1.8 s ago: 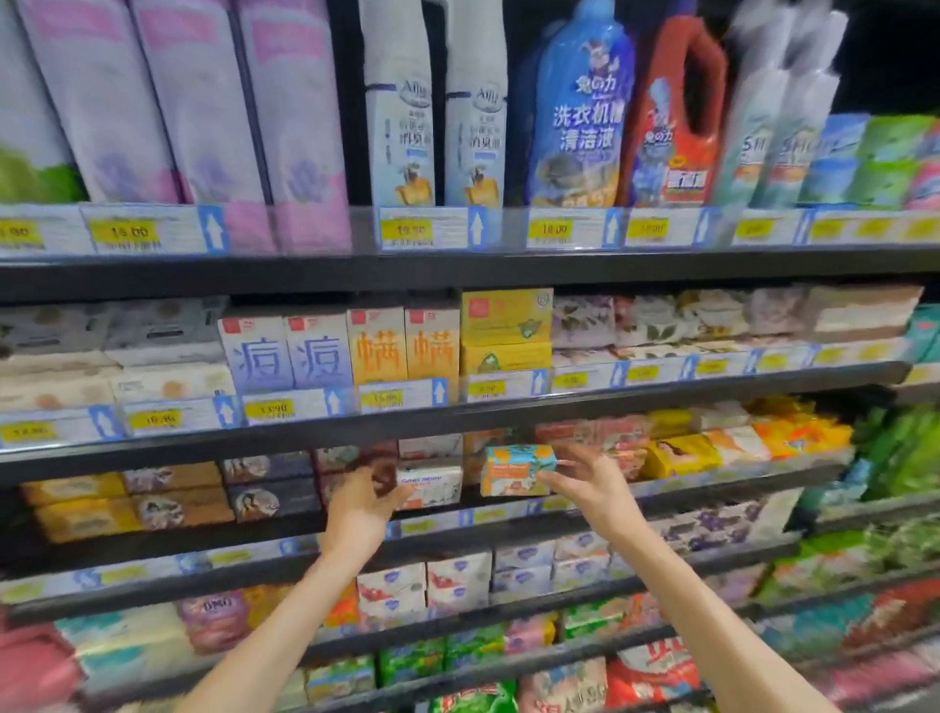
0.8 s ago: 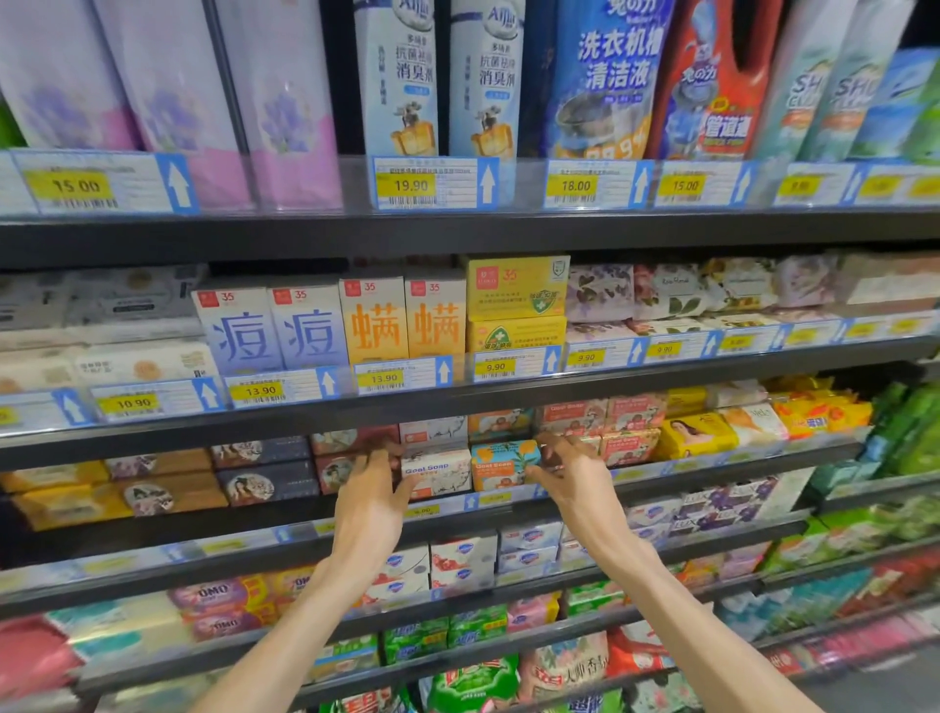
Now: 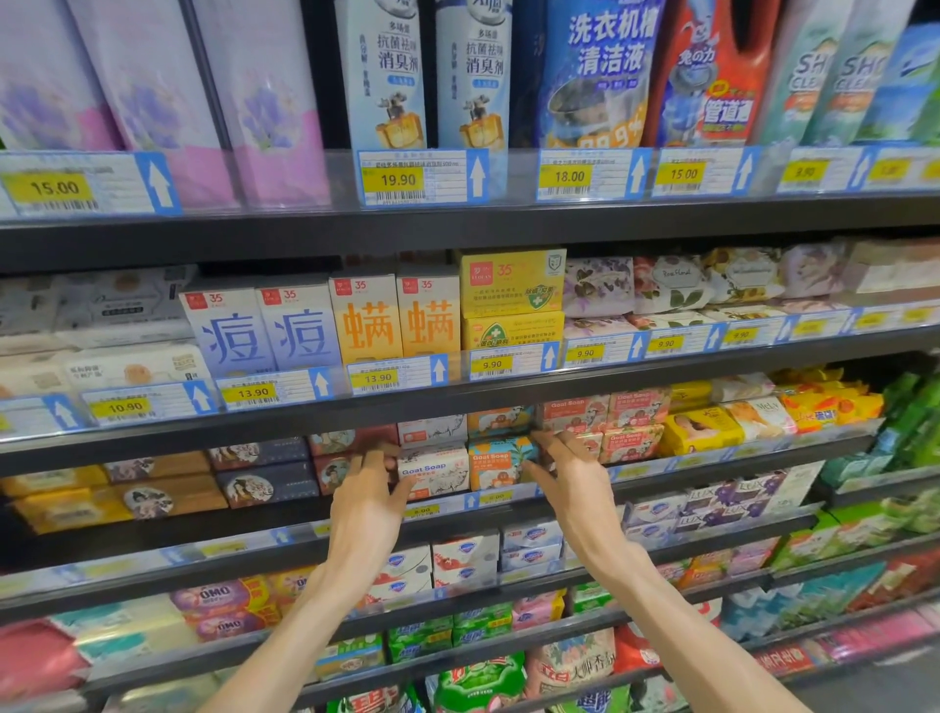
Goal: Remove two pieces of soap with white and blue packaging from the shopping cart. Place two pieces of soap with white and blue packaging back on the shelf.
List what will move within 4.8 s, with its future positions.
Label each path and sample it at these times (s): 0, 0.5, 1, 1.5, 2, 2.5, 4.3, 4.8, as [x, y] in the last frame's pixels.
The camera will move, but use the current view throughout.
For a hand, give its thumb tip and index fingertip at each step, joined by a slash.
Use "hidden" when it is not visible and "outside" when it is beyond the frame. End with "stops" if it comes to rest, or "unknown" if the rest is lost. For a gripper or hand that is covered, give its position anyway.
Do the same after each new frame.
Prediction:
left hand: [410, 473]/[391, 462] [416, 471]/[398, 458] [415, 471]/[394, 454] [248, 635]/[224, 591] unknown
right hand: [526, 466]/[534, 435] [528, 472]/[525, 459] [513, 493]/[502, 475] [340, 581]/[323, 570] outside unknown

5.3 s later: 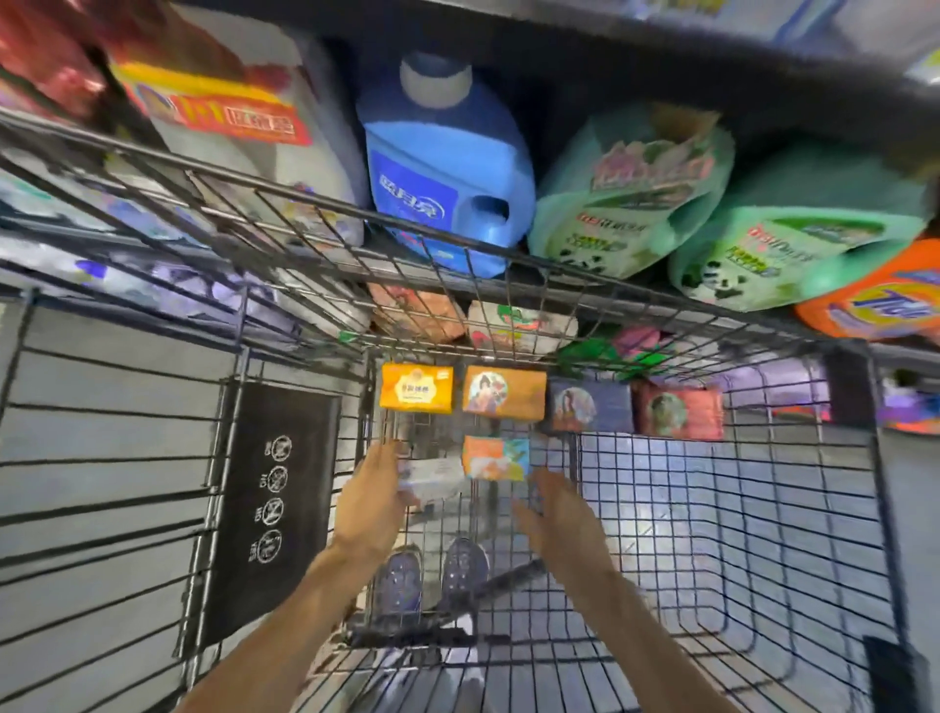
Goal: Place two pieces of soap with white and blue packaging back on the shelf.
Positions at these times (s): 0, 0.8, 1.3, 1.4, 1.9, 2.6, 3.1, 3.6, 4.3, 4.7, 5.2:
white Goat Soap box: [429, 478] [421, 492] [483, 525] [542, 544] hidden hidden hidden hidden hidden hidden hidden
blue and orange soap box: [496, 457] [489, 472] [630, 537] [736, 583] hidden hidden hidden hidden hidden hidden hidden
left hand: [416, 494]/[413, 467] [411, 515]/[400, 475] [452, 554]/[440, 501] [482, 582]/[475, 525] unknown
right hand: [511, 497]/[525, 472] [491, 494]/[511, 459] [643, 575]/[671, 548] [769, 649]/[797, 611] unknown

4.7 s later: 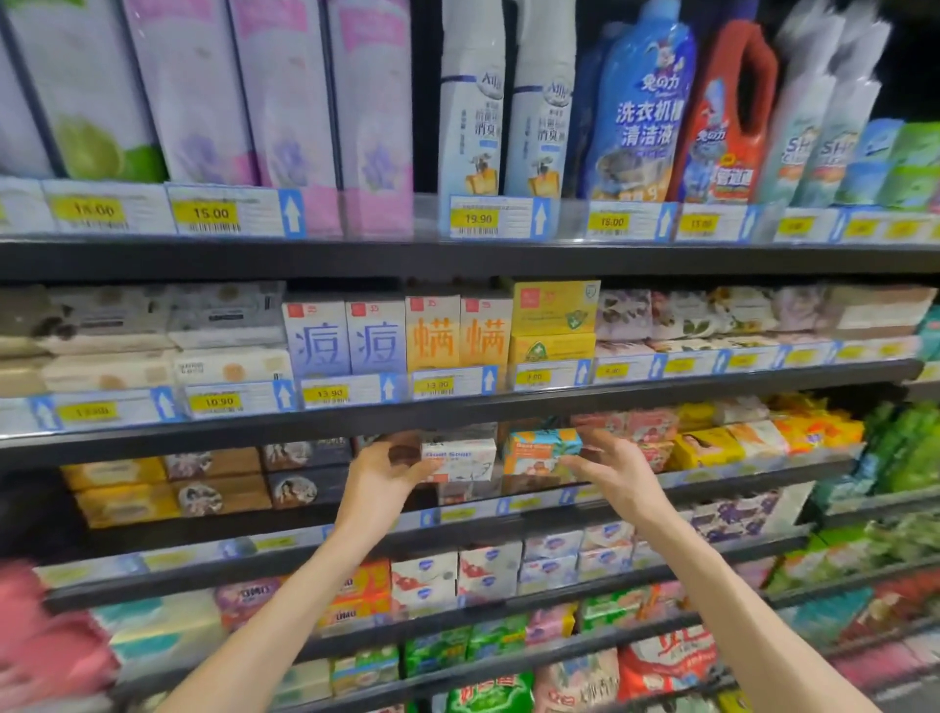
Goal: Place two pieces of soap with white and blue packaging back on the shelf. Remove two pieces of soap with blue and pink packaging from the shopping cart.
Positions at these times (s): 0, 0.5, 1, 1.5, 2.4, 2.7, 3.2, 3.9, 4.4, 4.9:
white Goat Soap box: [458, 460] [469, 453] [474, 447] [473, 446] [472, 450] [472, 450] [472, 450] hidden hidden hidden
left hand: [435, 459]/[424, 445] [448, 450]/[428, 465] [454, 452]/[432, 464] [449, 455]/[432, 460] [447, 459]/[426, 457] [422, 483]/[414, 461] outside unknown
right hand: [563, 459]/[569, 437] [566, 447]/[575, 427] [561, 448]/[569, 427] [559, 441]/[576, 444] [527, 450]/[560, 446] [482, 494]/[478, 473] outside/[204, 687] unknown

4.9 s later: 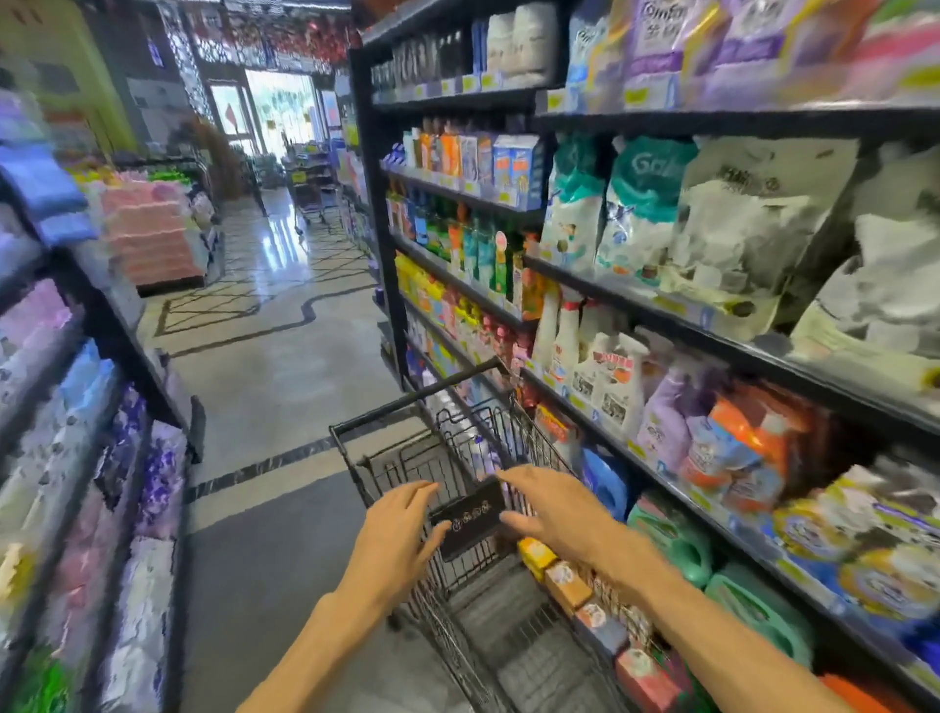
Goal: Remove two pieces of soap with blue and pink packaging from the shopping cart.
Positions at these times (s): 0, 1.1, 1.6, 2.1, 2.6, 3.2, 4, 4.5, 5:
dark blue soap box: [601, 629] [601, 629] [601, 629] [587, 631] [575, 607] [578, 593] [663, 569] outside hidden
pink soap box: [646, 678] [646, 678] [646, 678] [640, 671] [640, 685] [629, 655] outside outside hidden
left hand: [451, 521]/[437, 486] [572, 597]/[585, 582] [584, 622]/[598, 598] [575, 628]/[585, 610] [564, 608]/[572, 588] [566, 592]/[573, 573] [633, 550]/[654, 532] outside unknown
right hand: [500, 513]/[497, 468] [626, 626]/[643, 628] [611, 650]/[631, 649] [639, 648]/[661, 659] [633, 659]/[675, 679] [637, 642]/[638, 634] outside unknown

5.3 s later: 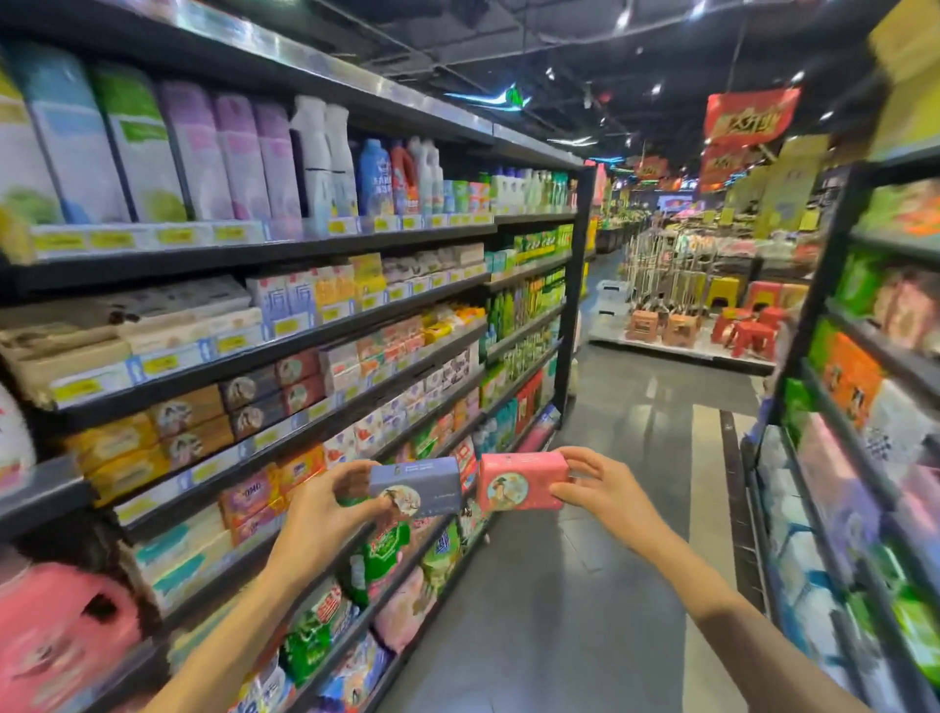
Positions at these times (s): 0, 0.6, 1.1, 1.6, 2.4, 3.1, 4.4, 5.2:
dark blue soap box: [416, 488] [338, 392] [272, 389] [270, 407] [271, 406] [274, 404] [277, 402] hidden
pink soap box: [521, 481] [409, 373] [329, 365] [320, 374] [318, 384] [316, 383] [321, 380] hidden
left hand: [393, 505]/[383, 473] [322, 402]/[312, 381] [257, 402]/[231, 394] [254, 419]/[225, 419] [253, 417]/[229, 417] [257, 415]/[234, 413] [205, 510]/[168, 501] unknown
right hand: [555, 494]/[556, 460] [428, 376]/[428, 357] [347, 368]/[343, 351] [333, 374]/[329, 360] [335, 379]/[334, 372] [330, 383]/[333, 374] [252, 466]/[235, 460] unknown

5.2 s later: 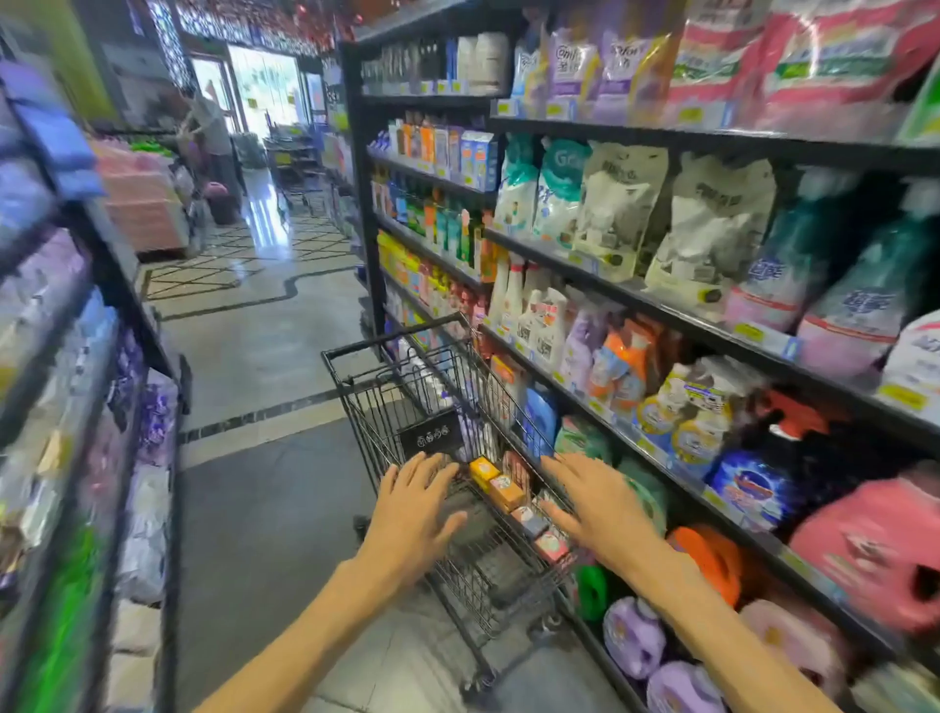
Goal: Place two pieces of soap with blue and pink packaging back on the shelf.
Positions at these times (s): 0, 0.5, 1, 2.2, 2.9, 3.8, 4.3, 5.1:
dark blue soap box: [530, 520] [530, 520] [530, 520] [530, 520] [502, 514] [503, 468] [570, 422] outside
pink soap box: [552, 545] [552, 545] [552, 545] [552, 545] [549, 544] [543, 494] [624, 482] outside
left hand: [467, 507]/[455, 460] [426, 419]/[418, 393] [502, 429]/[506, 419] [510, 510]/[530, 503] [487, 517]/[497, 507] [490, 469]/[498, 462] [557, 419]/[571, 407] outside
right hand: [544, 509]/[548, 464] [465, 426]/[470, 392] [535, 431]/[551, 415] [531, 528]/[547, 526] [552, 556]/[570, 547] [539, 501]/[554, 503] [620, 508]/[647, 500] outside

